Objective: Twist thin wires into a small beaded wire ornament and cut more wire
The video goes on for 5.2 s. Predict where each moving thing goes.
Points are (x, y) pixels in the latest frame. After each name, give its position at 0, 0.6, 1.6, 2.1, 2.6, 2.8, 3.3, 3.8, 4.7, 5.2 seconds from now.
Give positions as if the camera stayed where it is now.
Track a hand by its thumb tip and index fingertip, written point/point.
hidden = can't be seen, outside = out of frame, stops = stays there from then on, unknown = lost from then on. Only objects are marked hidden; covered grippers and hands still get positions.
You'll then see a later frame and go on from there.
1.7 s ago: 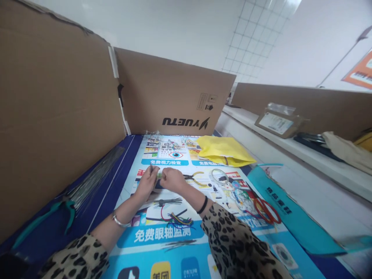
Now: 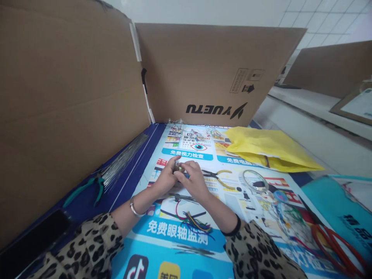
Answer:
bundle of short thin silver wires: (180, 168) (181, 170) (185, 167) (192, 163) (191, 162) (192, 163) (194, 161) (187, 166) (194, 165) (193, 164)
loose bunch of short cut silver wires: (183, 198) (183, 198) (183, 198) (183, 198) (194, 201) (193, 196) (184, 168) (184, 167) hidden hidden
left hand: (183, 171)/(181, 157) (187, 182)/(184, 156) (184, 173)/(190, 166) (183, 189)/(184, 187) (183, 198)/(189, 201) (181, 195)/(183, 198) (180, 176)/(179, 175) (182, 173)/(179, 171) (191, 200)/(190, 205) (192, 205)/(194, 204)
right hand: (176, 172)/(176, 170) (179, 170)/(181, 177) (185, 170)/(186, 175) (189, 166)/(191, 171) (188, 166)/(190, 171) (188, 166)/(191, 171) (190, 164)/(194, 172) (183, 171)/(188, 178) (191, 164)/(191, 168) (189, 165)/(189, 170)

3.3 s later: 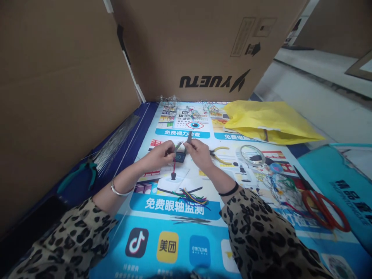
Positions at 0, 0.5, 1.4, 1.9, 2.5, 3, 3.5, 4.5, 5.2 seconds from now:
bundle of short thin silver wires: (189, 139) (181, 145) (189, 143) (188, 143) (189, 142) (188, 142) (189, 142) (178, 148) (175, 147)
left hand: (174, 155)/(173, 155) (177, 152)/(174, 150) (186, 177)/(185, 182) (188, 182)/(190, 181) (189, 179)/(188, 179) (180, 180)/(183, 181) (175, 151)/(176, 154) (179, 150)/(186, 149) (179, 150)/(180, 155)
right hand: (185, 143)/(190, 151) (178, 150)/(184, 157) (185, 142)/(186, 147) (184, 144)/(184, 149) (184, 144)/(184, 148) (184, 144)/(185, 149) (184, 146)/(182, 150) (177, 157)/(170, 152) (182, 150)/(170, 137)

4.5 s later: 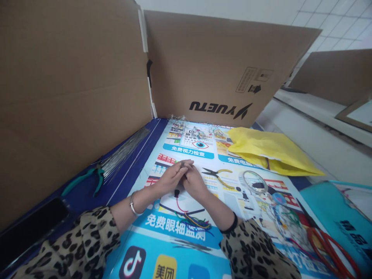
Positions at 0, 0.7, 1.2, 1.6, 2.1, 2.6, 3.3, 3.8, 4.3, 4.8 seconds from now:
bundle of short thin silver wires: (185, 166) (183, 164) (182, 167) (185, 165) (184, 167) (186, 174) (184, 178) (185, 175) (195, 166) (201, 160)
left hand: (187, 168)/(193, 168) (186, 167)/(186, 173) unknown
right hand: (182, 175)/(176, 168) (190, 168)/(181, 154) (181, 169)/(177, 168) (182, 168)/(184, 174) (182, 169)/(179, 170) (191, 165)/(187, 172) (188, 164)/(188, 170) (195, 158)/(193, 162) (210, 151)/(208, 154) (212, 152)/(210, 155)

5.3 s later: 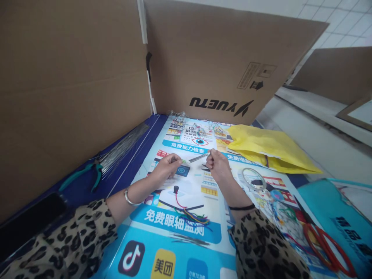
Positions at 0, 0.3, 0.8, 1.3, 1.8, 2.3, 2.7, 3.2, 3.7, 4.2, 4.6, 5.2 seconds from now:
bundle of short thin silver wires: (199, 157) (200, 157) (199, 158) (197, 159) (195, 162) (190, 164) (188, 159) (191, 159) (194, 160) (195, 162) (193, 163) (192, 167)
left hand: (182, 159)/(179, 161) (179, 157)/(180, 156) (184, 164)/(184, 162) (171, 154)/(170, 152) (170, 156)/(174, 153) (189, 171)/(193, 169) (188, 169)/(187, 175) (178, 155)/(184, 156) (182, 168)/(179, 171) (171, 173)/(171, 175) (171, 173)/(172, 174) (175, 178)/(174, 182)
right hand: (212, 149)/(211, 152) (211, 149)/(210, 153) (211, 149)/(210, 153) (209, 150)/(208, 153) (204, 152)/(203, 156) (194, 156)/(192, 160) (196, 156)/(188, 153) (185, 165)/(186, 170) (192, 162)/(191, 160) (192, 163)/(191, 162) (188, 166)/(190, 161) (186, 172)/(188, 173)

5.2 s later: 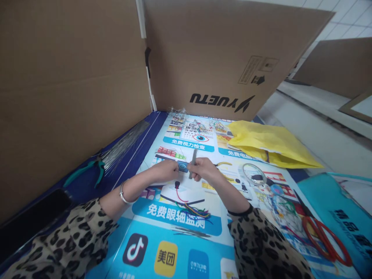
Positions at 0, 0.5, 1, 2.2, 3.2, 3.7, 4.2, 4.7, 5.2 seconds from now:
bundle of short thin silver wires: (193, 164) (191, 168) (195, 168) (203, 173) (190, 165) (192, 164) (194, 158) (189, 161) (184, 164)
left hand: (176, 174)/(176, 178) (184, 175)/(181, 177) (184, 170)/(180, 176) (181, 168)/(187, 166) (190, 160)/(188, 166) (187, 166)/(190, 170) (174, 145)/(175, 149) (163, 135)/(162, 140) (156, 127)/(156, 130)
right hand: (187, 168)/(189, 169) (186, 172)/(189, 176) (191, 171)/(193, 174) (207, 179)/(216, 177) (191, 169)/(194, 173) (190, 167)/(193, 172) (191, 160)/(197, 166) (181, 164)/(188, 162) (182, 166)/(187, 164)

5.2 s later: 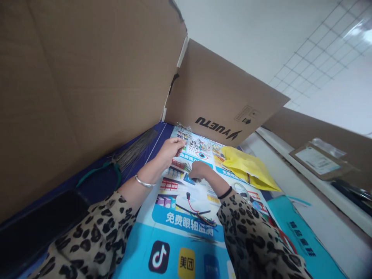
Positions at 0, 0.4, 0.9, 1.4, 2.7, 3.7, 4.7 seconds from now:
bundle of short thin silver wires: (192, 177) (196, 175) (201, 174) (206, 172) (203, 180) (202, 175) (203, 175)
left hand: (187, 142)/(185, 145) (183, 154)/(180, 155) (185, 154)/(182, 157) (201, 168)/(200, 169) (206, 184)/(209, 181) (204, 179)/(205, 182) (203, 182)/(206, 184)
right hand: (191, 179)/(194, 177) (192, 174)/(194, 171) (193, 171)/(195, 169) (202, 177)/(201, 175) (200, 186)/(194, 185) (211, 177)/(206, 163) (211, 182)/(206, 169)

